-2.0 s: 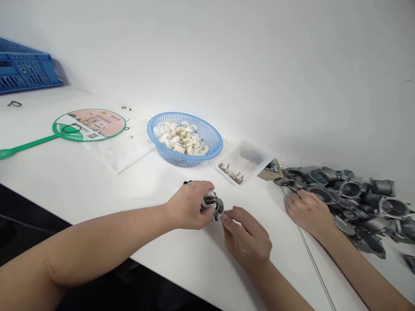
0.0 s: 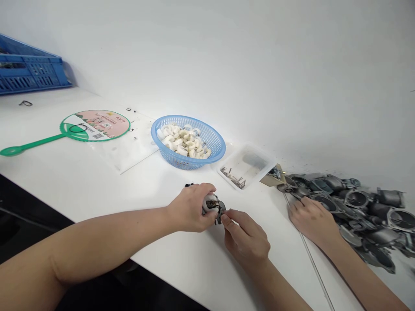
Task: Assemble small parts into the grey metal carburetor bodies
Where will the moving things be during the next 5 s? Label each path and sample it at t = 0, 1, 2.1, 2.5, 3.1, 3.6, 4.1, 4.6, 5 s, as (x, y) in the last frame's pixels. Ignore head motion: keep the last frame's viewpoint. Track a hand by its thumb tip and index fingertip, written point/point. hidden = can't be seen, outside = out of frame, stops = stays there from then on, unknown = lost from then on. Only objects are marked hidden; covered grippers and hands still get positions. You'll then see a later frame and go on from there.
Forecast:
grey metal carburetor body with white float: (213, 207) (213, 207) (213, 208) (214, 212) (215, 214) (215, 214) (216, 211) (215, 215) (215, 217)
left hand: (213, 212)/(215, 193) (214, 211)/(215, 191) (218, 217)/(217, 195) (210, 214)/(219, 212) (218, 218)/(220, 214) (217, 218)/(220, 214) (217, 217)/(217, 205) (222, 221)/(216, 215) (218, 222)/(213, 220)
right hand: (228, 216)/(222, 220) (228, 217)/(222, 221) (228, 218)/(220, 220) (223, 219)/(219, 222) (227, 221)/(221, 223) (227, 220)/(223, 223) (227, 222)/(222, 225) (226, 224)/(223, 231) (225, 227)/(221, 236)

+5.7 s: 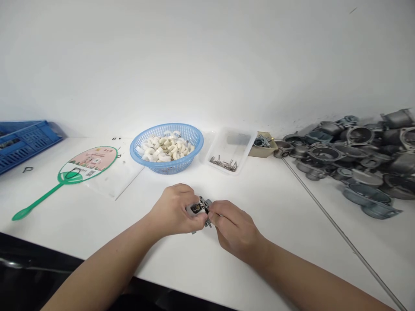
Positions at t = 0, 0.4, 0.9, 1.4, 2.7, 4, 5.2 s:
left hand: (201, 210)/(195, 213) (204, 210)/(200, 209) (205, 213)/(202, 206) (205, 214)/(203, 207) (204, 214)/(201, 208) (205, 215)/(202, 208) (207, 218)/(203, 208)
right hand: (216, 215)/(212, 225) (216, 217)/(210, 222) (215, 218)/(213, 230) (217, 219)/(215, 232) (219, 219)/(216, 233) (220, 219)/(218, 235) (214, 221)/(217, 228)

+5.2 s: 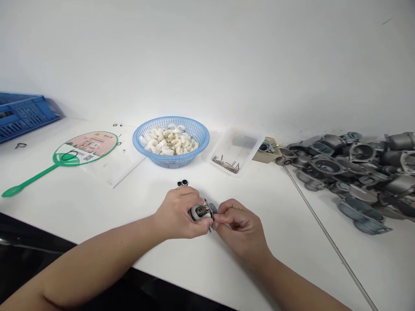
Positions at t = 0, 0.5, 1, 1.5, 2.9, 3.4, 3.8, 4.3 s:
left hand: (209, 217)/(206, 207) (208, 216)/(205, 208) (208, 218)/(206, 211) (206, 217)/(207, 214) (206, 218)/(204, 221) (208, 218)/(208, 220) (211, 223)/(212, 218) (212, 225)/(216, 210)
right hand: (215, 220)/(217, 228) (215, 222)/(215, 224) (215, 227)/(209, 203) (211, 226)/(206, 205) (209, 227)/(203, 208) (208, 225)/(203, 210) (210, 228)/(207, 208) (212, 227)/(210, 205)

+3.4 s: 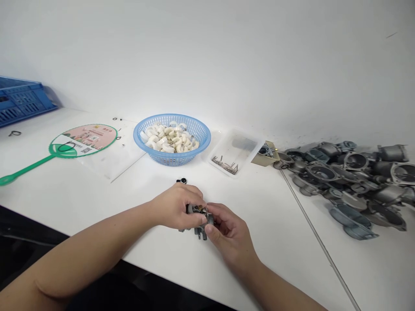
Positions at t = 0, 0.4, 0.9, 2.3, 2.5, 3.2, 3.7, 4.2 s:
left hand: (206, 217)/(207, 218) (209, 221)/(210, 216) (210, 224)/(215, 209) (202, 226)/(213, 202) (203, 224)/(212, 204) (204, 222)/(209, 208) (205, 224)/(210, 210) (205, 224)/(214, 208)
right hand: (207, 224)/(202, 209) (208, 226)/(206, 206) (209, 225)/(208, 204) stops

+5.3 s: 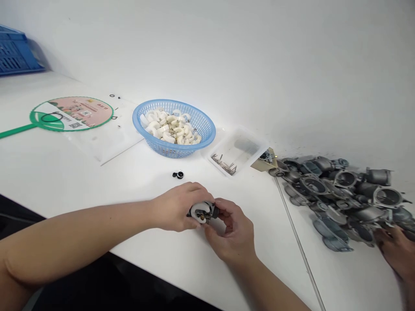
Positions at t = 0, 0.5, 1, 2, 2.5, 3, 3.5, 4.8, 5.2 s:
grey metal carburetor body with white float: (202, 212) (202, 212) (201, 208) (200, 205) (200, 205) (199, 207) (199, 207) (199, 200) (203, 199)
left hand: (200, 228)/(215, 203) (203, 228)/(216, 197) (205, 224)/(213, 194) (204, 217)/(207, 197) (205, 220)/(209, 200) (207, 224)/(209, 204) (207, 224)/(210, 203) (206, 213)/(204, 191) (206, 211)/(210, 189)
right hand: (208, 222)/(214, 203) (207, 221)/(209, 206) (208, 218)/(210, 202) (206, 209)/(211, 202) (209, 214)/(211, 203) (209, 215)/(207, 197) (209, 216)/(205, 200) (209, 208)/(210, 200) (213, 210)/(215, 202)

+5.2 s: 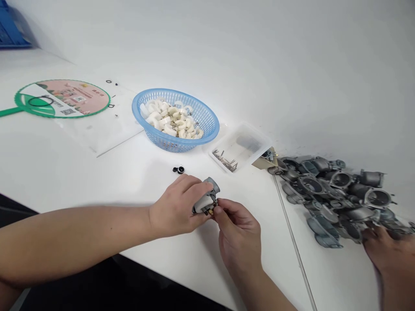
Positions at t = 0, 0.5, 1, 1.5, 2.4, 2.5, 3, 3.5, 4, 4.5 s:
grey metal carburetor body with white float: (206, 197) (210, 199) (208, 199) (207, 199) (204, 203) (204, 205) (205, 206) (204, 206) (204, 202) (207, 207)
left hand: (209, 209)/(214, 188) (207, 208)/(220, 190) (216, 215)/(218, 184) (217, 217)/(217, 184) (212, 219)/(211, 192) (212, 222)/(212, 195) (213, 224)/(212, 201) (212, 224)/(211, 202) (213, 217)/(212, 190) (212, 224)/(208, 184)
right hand: (216, 208)/(219, 200) (224, 210)/(226, 204) (223, 214)/(226, 205) (221, 214)/(226, 202) (217, 212)/(215, 195) (216, 214)/(212, 196) (216, 213)/(210, 199) (215, 214)/(209, 202) (216, 221)/(221, 182) (207, 221)/(202, 195)

